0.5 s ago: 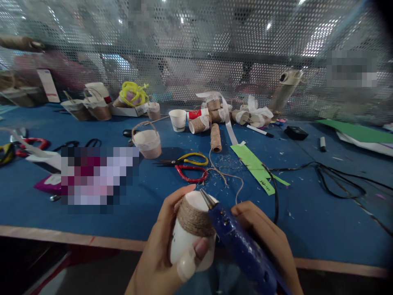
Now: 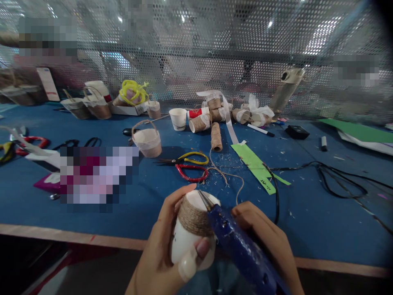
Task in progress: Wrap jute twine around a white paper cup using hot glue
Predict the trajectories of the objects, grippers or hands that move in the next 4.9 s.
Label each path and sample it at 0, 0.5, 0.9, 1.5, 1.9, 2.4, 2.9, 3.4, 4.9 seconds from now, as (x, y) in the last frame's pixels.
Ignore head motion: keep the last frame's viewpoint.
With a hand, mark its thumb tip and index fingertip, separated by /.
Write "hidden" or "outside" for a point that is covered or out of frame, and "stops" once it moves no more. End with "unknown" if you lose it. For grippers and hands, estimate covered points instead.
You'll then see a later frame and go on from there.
blue hot glue gun: (242, 249) (241, 249) (241, 250) (240, 252) (239, 253) (240, 252) (239, 252) (240, 253) (238, 259)
left hand: (217, 229)/(195, 189) (217, 231)/(196, 191) (217, 232)/(197, 191) (225, 236)/(199, 191) (225, 239)/(199, 191) (224, 239)/(199, 192) (222, 238)/(198, 192) (225, 238)/(199, 193) (220, 253)/(195, 195)
right hand: (232, 224)/(235, 248) (232, 225)/(234, 248) (232, 225)/(236, 249) (228, 226)/(232, 247) (230, 226)/(235, 247) (229, 230)/(235, 247) (229, 228)/(233, 247) (229, 227)/(235, 246) (229, 233)/(233, 252)

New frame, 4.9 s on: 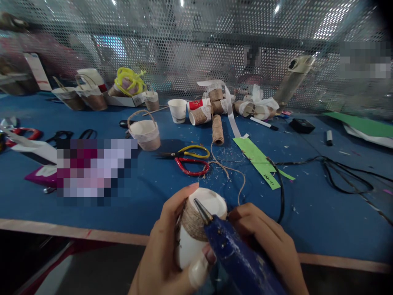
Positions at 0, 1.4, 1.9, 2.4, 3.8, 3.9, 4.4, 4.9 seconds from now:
blue hot glue gun: (239, 256) (239, 260) (238, 260) (239, 260) (242, 255) (242, 254) (249, 248) (252, 246)
left hand: (222, 251)/(195, 190) (213, 262)/(189, 192) (213, 264)/(189, 193) (216, 263)/(193, 192) (219, 253)/(194, 191) (218, 248)/(192, 190) (219, 237)/(191, 189) (211, 236)/(184, 189)
right hand: (231, 229)/(234, 248) (231, 232)/(236, 252) (229, 232)/(236, 252) (229, 231)/(234, 250) (232, 230)/(235, 249) (235, 228)/(240, 250) (239, 221)/(243, 245) (241, 220)/(243, 242)

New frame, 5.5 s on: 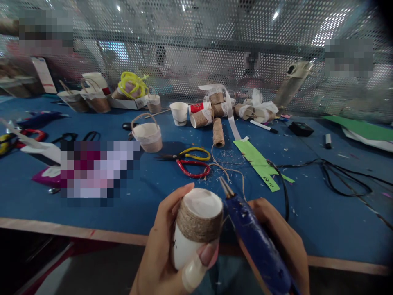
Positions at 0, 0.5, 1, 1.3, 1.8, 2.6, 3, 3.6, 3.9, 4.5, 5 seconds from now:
white paper cup wrapped with twine: (197, 229) (197, 229) (196, 229) (195, 230) (195, 230) (199, 226) (199, 227) (203, 228) stops
blue hot glue gun: (258, 243) (267, 242) (258, 242) (258, 243) (251, 247) (250, 247) (250, 251) (246, 259) (245, 260) (240, 264) (238, 266)
left hand: (215, 236)/(184, 191) (215, 236)/(184, 189) (215, 234)/(185, 189) (210, 233)/(185, 187) (211, 231)/(184, 187) (216, 230)/(190, 189) (215, 235)/(188, 191) (215, 244)/(192, 193) (215, 247)/(192, 194) (218, 259)/(194, 195) (215, 250)/(194, 196)
right hand: (242, 220)/(244, 237) (246, 214)/(239, 217) (240, 219)/(243, 236) (241, 221)/(245, 237) (244, 213)/(247, 243) (242, 215)/(246, 241) (240, 222)/(244, 246) (237, 230)/(244, 253) (239, 232)/(244, 254) (238, 234)/(244, 256) (239, 235)/(244, 258)

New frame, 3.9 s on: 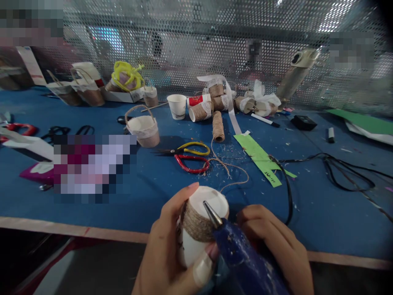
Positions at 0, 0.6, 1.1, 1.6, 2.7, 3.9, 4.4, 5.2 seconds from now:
blue hot glue gun: (246, 258) (240, 262) (238, 264) (233, 270) (251, 257) (254, 241) stops
left hand: (215, 245)/(190, 190) (218, 259)/(192, 192) (215, 248)/(193, 192) (223, 247)/(199, 196) (216, 238)/(193, 191) (209, 229)/(190, 188) (211, 230)/(190, 188) (209, 228)/(191, 187)
right hand: (239, 229)/(245, 252) (239, 231)/(245, 253) (239, 233)/(245, 256) (243, 240)/(243, 263) (249, 231)/(250, 255) (264, 215)/(255, 238) (260, 214)/(253, 237) (257, 214)/(252, 236)

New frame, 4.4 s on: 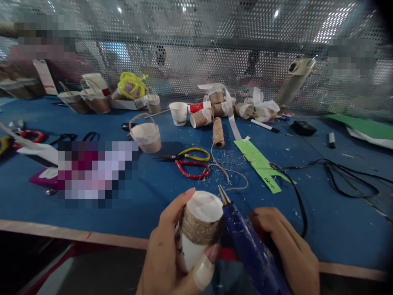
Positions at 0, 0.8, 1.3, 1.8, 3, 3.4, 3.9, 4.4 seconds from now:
white paper cup wrapped with twine: (200, 230) (201, 231) (201, 230) (202, 233) (202, 235) (203, 236) (205, 237) (202, 236)
blue hot glue gun: (252, 247) (252, 248) (253, 249) (254, 250) (255, 253) (252, 258) (253, 258) (251, 255)
left hand: (211, 236)/(190, 194) (208, 234)/(191, 193) (208, 235)/(190, 195) (207, 242)/(185, 200) (208, 246)/(186, 202) (209, 245)/(192, 205) (212, 247)/(192, 203) (212, 245)/(189, 199)
right hand: (260, 221)/(253, 245) (256, 221)/(253, 243) (253, 223)/(253, 245) (261, 222)/(254, 248) (262, 220)/(252, 249) (259, 228)/(255, 252) (261, 229)/(259, 252) (262, 224)/(254, 249)

